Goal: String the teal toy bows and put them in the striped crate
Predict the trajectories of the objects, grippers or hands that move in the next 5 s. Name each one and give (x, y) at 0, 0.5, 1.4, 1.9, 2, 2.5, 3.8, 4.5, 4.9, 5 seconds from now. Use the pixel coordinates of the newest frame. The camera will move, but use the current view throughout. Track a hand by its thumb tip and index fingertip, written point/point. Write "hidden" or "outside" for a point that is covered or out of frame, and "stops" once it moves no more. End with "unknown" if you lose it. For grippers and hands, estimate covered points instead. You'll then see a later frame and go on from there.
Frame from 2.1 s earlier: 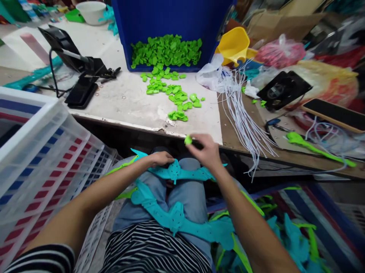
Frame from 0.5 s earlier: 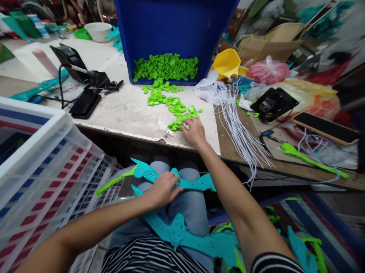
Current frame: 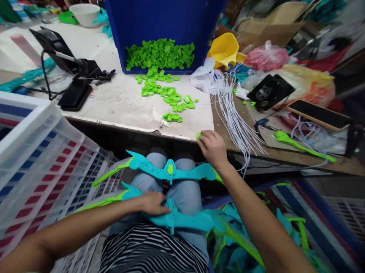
teal toy bow with green tips: (172, 218) (167, 214) (167, 215) (167, 217) (168, 215) (170, 209) (169, 203) (168, 208) (163, 208) (163, 208)
small green plastic cap: (199, 136) (185, 180) (165, 219) (169, 217) (170, 214) (166, 207) stops
small green plastic cap: hidden hidden hidden hidden hidden (187, 115) (168, 205) hidden hidden hidden
left hand: (171, 211)/(166, 203) (163, 221)/(166, 200) (170, 211)/(163, 209) (169, 221)/(173, 202) (169, 232)/(174, 203) (169, 224)/(171, 199) (173, 199)/(165, 197) (163, 209)/(172, 200) (149, 208)/(169, 208) (149, 209)/(169, 208)
right hand: (197, 138)/(196, 137) (186, 183)/(183, 175) (166, 217)/(166, 211) (182, 175)/(179, 171) (186, 144)/(183, 141) (184, 118)/(182, 114) (169, 209)/(164, 204) (211, 194)/(207, 187) (239, 166)/(241, 166) (240, 167)/(242, 168)

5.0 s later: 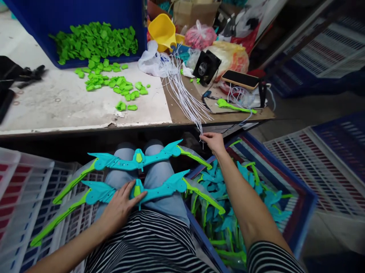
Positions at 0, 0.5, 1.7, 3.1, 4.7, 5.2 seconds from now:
teal toy bow with green tips: (137, 193) (139, 198) (135, 196) (140, 197) (135, 196) (132, 204)
white string: (192, 112) (198, 114) (202, 170) (192, 165) hidden (182, 215)
white string: hidden hidden hidden hidden (220, 178) (222, 164)
left hand: (127, 201)/(145, 192) (158, 195)/(163, 185) (204, 215)/(208, 213) (211, 217)/(213, 220) unknown
right hand: (197, 136)/(199, 136) (200, 134)/(202, 135) (227, 217)/(221, 217) (217, 221)/(210, 218) (239, 186)/(235, 184) (233, 171)/(226, 172)

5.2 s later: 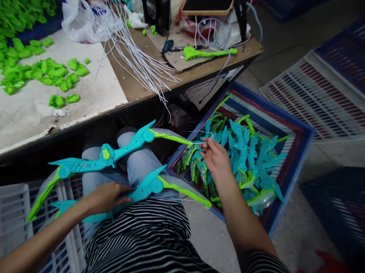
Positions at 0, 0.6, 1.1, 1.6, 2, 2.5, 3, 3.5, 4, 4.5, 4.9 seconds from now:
teal toy bow with green tips: (107, 157) (107, 157) (107, 157) (105, 155) (105, 154) (105, 153) (103, 155) (117, 150) (100, 154) stops
white string: (197, 133) (174, 109) (160, 96) (177, 112) (173, 119) (177, 127) (113, 163) (74, 191) (46, 184) (44, 185) (46, 183)
left hand: (133, 193)/(136, 187) (169, 151)/(171, 152) (168, 149)/(170, 152) (182, 151)/(182, 150) (183, 150)/(183, 150) (162, 149)/(160, 153) (21, 184)/(30, 186) (32, 197)/(65, 188) outside/(0, 196) outside/(1, 193) outside
right hand: (208, 138)/(204, 140) (209, 144)/(208, 146) (168, 124)/(167, 122) (192, 144)/(190, 144) (189, 145)/(185, 146) (185, 149)/(186, 138) (179, 136)/(181, 126) (88, 169)/(75, 166) (84, 164)/(85, 157) stops

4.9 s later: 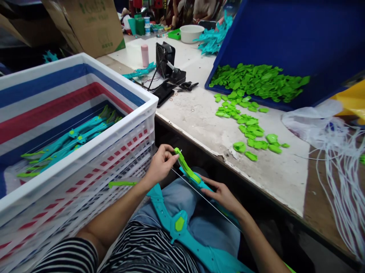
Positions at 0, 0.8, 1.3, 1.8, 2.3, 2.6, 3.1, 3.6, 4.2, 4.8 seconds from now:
teal toy bow with green tips: (212, 195) (201, 194) (181, 169) (174, 167) (218, 215) (222, 215) (226, 218) (225, 217) (219, 218) (219, 218)
teal toy bow with green tips: (179, 227) (179, 227) (179, 227) (179, 227) (179, 227) (179, 227) (179, 227) (179, 227) (174, 229) (191, 251)
white string: hidden hidden hidden hidden hidden hidden hidden hidden (145, 220) (178, 258)
white string: (208, 201) (196, 200) (181, 151) (174, 151) (222, 226) (221, 229) (243, 261) (236, 262) (158, 178) (158, 178)
left hand: (177, 154)/(176, 152) (175, 159)/(173, 156) (180, 148)/(185, 150) (173, 149)/(176, 147) (175, 156)/(174, 158) (174, 154)/(173, 156) (171, 158)/(174, 158) (172, 162)/(173, 164) (138, 218)/(139, 218) (158, 205)/(156, 220)
right hand: (200, 189)/(196, 177) (173, 157)/(175, 160) (179, 153)/(181, 154) (172, 154)/(174, 153) (176, 156)/(170, 151) (176, 156)/(175, 148) (174, 156)/(170, 157) (176, 159)/(175, 162) (137, 188)/(136, 178) (150, 192)/(147, 175)

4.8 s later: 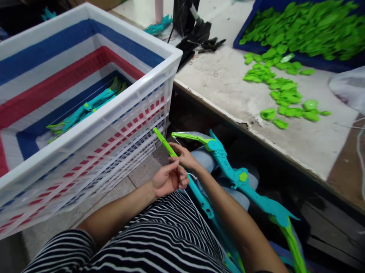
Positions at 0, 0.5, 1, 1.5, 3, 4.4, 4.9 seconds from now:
teal toy bow with green tips: (205, 206) (208, 207) (206, 204) (208, 206) (208, 206) (194, 157) (198, 164)
white string: (197, 209) (199, 209) (192, 202) (171, 194) (186, 188) (195, 182) (196, 181)
left hand: (184, 162)/(182, 175) (194, 175)/(194, 178) (186, 169)/(180, 170) (160, 153)/(158, 156) (176, 134)/(174, 130) (188, 129)/(177, 127) (193, 130)/(184, 130)
right hand: (170, 158)/(166, 144) (173, 159)/(169, 147) (180, 162)/(181, 166) (169, 157)/(168, 145) (180, 138)/(177, 127) (186, 132)/(181, 133) (188, 132)/(185, 118)

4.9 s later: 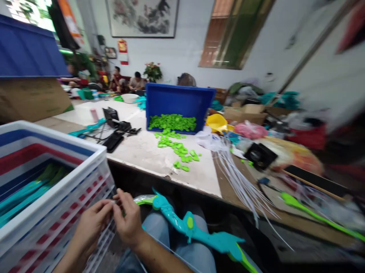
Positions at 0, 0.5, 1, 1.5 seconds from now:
teal toy bow with green tips: (127, 238) (134, 243) outside outside
white string: (137, 262) (129, 234) outside (178, 272)
left hand: (118, 203)/(115, 205) (114, 207)/(118, 204) (114, 214)/(118, 215) (152, 261)/(160, 251)
right hand: (115, 206)/(110, 195) (117, 204)/(109, 204) (121, 205)/(120, 211) outside/(175, 270)

